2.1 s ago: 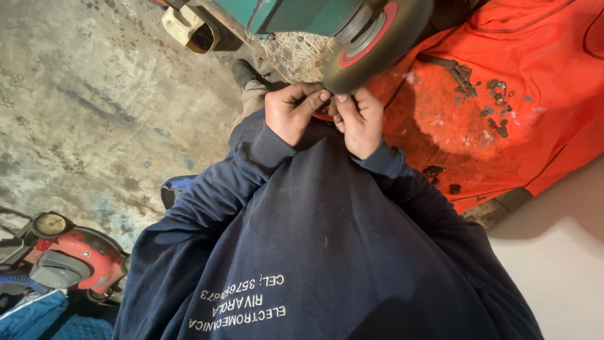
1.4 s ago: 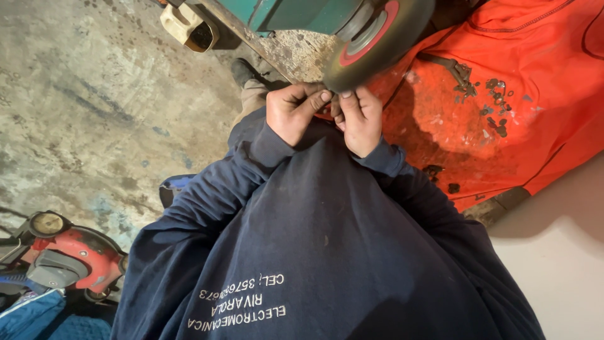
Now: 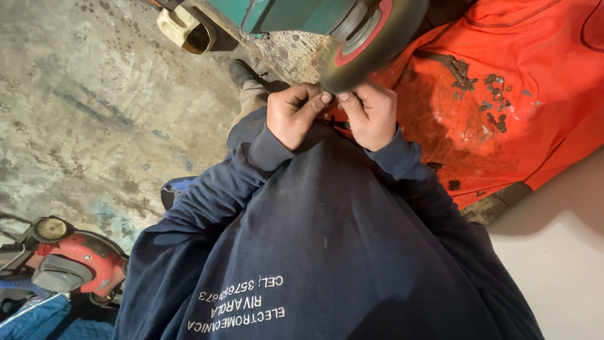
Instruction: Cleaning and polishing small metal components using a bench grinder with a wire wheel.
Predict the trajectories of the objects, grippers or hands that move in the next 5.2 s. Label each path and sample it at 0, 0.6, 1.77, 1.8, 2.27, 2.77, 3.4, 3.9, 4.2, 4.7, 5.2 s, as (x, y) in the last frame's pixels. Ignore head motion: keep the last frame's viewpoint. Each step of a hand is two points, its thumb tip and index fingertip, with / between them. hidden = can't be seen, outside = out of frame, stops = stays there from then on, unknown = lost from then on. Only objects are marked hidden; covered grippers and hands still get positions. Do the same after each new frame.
long dark metal bolt: hidden hidden hidden hidden hidden hidden hidden hidden hidden (433, 47) (416, 53)
left hand: (326, 96)/(325, 102) (328, 98)/(326, 100) (323, 101)/(328, 100) (323, 100)/(328, 100) (324, 101)/(327, 102) (327, 100)/(327, 105) (332, 107)/(333, 113) (323, 129)/(324, 120) (325, 126)/(326, 117) (354, 95)/(364, 75) (327, 91)/(327, 85)
right hand: (341, 88)/(340, 87) (347, 88)/(338, 101) (332, 100)/(330, 100) (332, 101)/(330, 100) (333, 97)/(332, 96) (334, 96)/(331, 92) (351, 94)/(351, 90) outside outside (427, 56)/(441, 41) (419, 65)/(431, 59)

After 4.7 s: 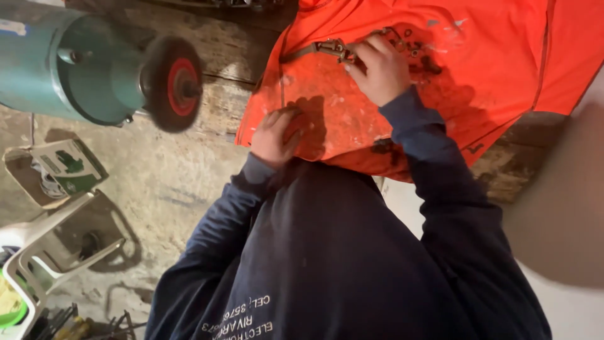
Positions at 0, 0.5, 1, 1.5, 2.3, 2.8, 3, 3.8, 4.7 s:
long dark metal bolt: (345, 57) (335, 70) (370, 79) (364, 107) (279, 157) (273, 148) (272, 145) (275, 143) (270, 143)
left hand: (300, 131)/(298, 112) (284, 136)/(282, 131) (300, 80)/(309, 58) (308, 82)/(316, 68) (264, 167)/(269, 162) (261, 159)/(263, 155) (258, 155)/(260, 159) (263, 149)/(266, 157) (255, 153)/(256, 152)
right hand: (346, 67)/(348, 48) (345, 76)/(351, 66) (364, 83)/(365, 74) (359, 110)/(360, 103) (296, 147)/(291, 157) (291, 138)/(292, 146) (290, 137)/(292, 143) (294, 132)/(291, 143) (292, 134)/(281, 142)

